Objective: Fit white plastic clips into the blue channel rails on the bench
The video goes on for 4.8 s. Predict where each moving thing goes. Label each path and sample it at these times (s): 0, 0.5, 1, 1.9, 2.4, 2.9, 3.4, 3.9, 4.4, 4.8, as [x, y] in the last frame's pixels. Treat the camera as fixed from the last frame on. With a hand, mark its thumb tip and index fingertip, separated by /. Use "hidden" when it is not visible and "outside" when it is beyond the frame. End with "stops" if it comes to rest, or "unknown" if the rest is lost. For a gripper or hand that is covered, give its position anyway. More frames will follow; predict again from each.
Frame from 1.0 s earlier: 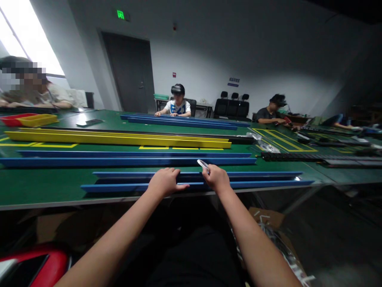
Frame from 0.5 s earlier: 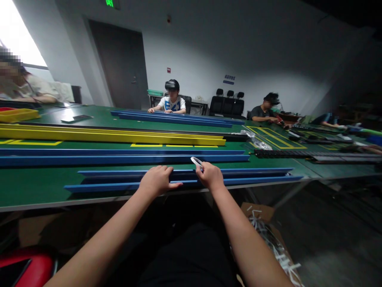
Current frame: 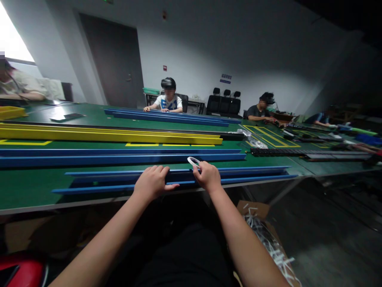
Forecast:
blue channel rail: [178, 179] [182, 178] [209, 176] [216, 175] [222, 173] [221, 172] [221, 172] [224, 173] [239, 171] [245, 171]
white tape roll: [195, 163] [193, 163] [215, 161] [206, 162] [212, 158] [193, 170] [182, 169] [181, 171] [202, 169] [205, 168]
left hand: [177, 184]/[169, 172] [179, 181]/[170, 171] [205, 178]/[195, 171] [182, 181]/[171, 172] [183, 172]/[186, 167] [182, 168]/[186, 162] [173, 166]/[173, 167] [164, 168]/[163, 168] [186, 167]/[187, 168] [190, 166]/[190, 167]
right hand: [195, 167]/[198, 170] [194, 164]/[198, 168] [217, 162]/[220, 168] [206, 164]/[208, 167] [213, 165]/[211, 165] [202, 169]/[198, 172] [189, 173]/[186, 170] [182, 170]/[185, 170] [206, 167]/[208, 169] [208, 166]/[203, 161]

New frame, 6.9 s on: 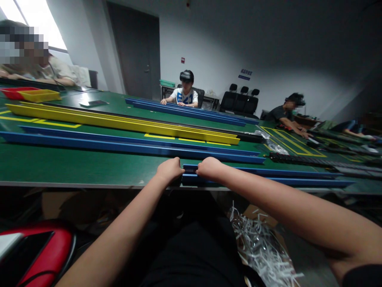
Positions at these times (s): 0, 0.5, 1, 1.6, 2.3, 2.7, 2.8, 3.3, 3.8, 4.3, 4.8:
white tape roll: hidden hidden [209, 173] [212, 174] [221, 174] stops
left hand: [183, 170]/[180, 167] [187, 171]/[186, 167] [187, 171]/[186, 167] [187, 171]/[186, 168] [188, 170]/[187, 167] [188, 170]/[189, 168] [188, 171]/[190, 168] [199, 172]/[204, 168] [209, 173]/[208, 169] stops
right hand: [202, 172]/[203, 175] [209, 172]/[199, 173] [211, 181]/[205, 175] [209, 182]/[209, 176] [221, 170]/[220, 170] [226, 163]/[226, 171] [226, 163]/[227, 170] [226, 162]/[227, 169] [230, 159]/[229, 168] [231, 158]/[237, 167] [232, 159]/[237, 169]

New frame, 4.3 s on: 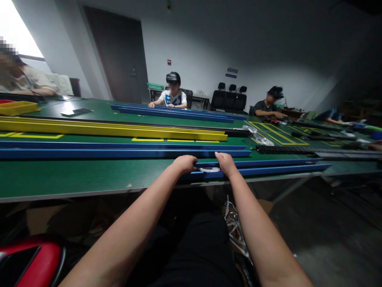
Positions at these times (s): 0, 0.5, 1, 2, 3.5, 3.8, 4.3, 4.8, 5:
blue channel rail: [253, 169] [254, 168] [254, 169] [253, 170] [253, 170] [242, 170] stops
white tape roll: [209, 170] [209, 170] [209, 170] [209, 170] [209, 170] [185, 171] [189, 168] [210, 168] [215, 166]
left hand: [196, 169]/[196, 165] [196, 169]/[196, 165] [197, 169]/[196, 165] [197, 169]/[196, 165] [195, 169]/[193, 168] [175, 170]/[174, 168] [170, 169]/[171, 167] stops
right hand: [216, 153]/[222, 161] [216, 154]/[222, 163] [216, 154]/[222, 163] [216, 155]/[222, 163] [209, 162]/[214, 169] [187, 171]/[193, 173] [193, 167]/[198, 166] [196, 171]/[199, 166] [199, 168]/[199, 165]

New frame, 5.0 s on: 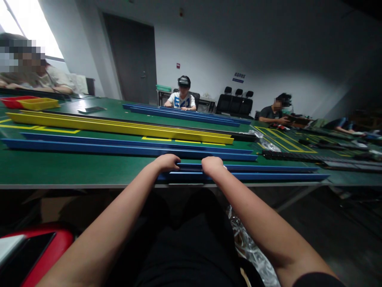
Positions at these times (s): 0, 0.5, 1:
left hand: [178, 168]/[179, 166] [182, 169]/[181, 165] [196, 170]/[194, 167]

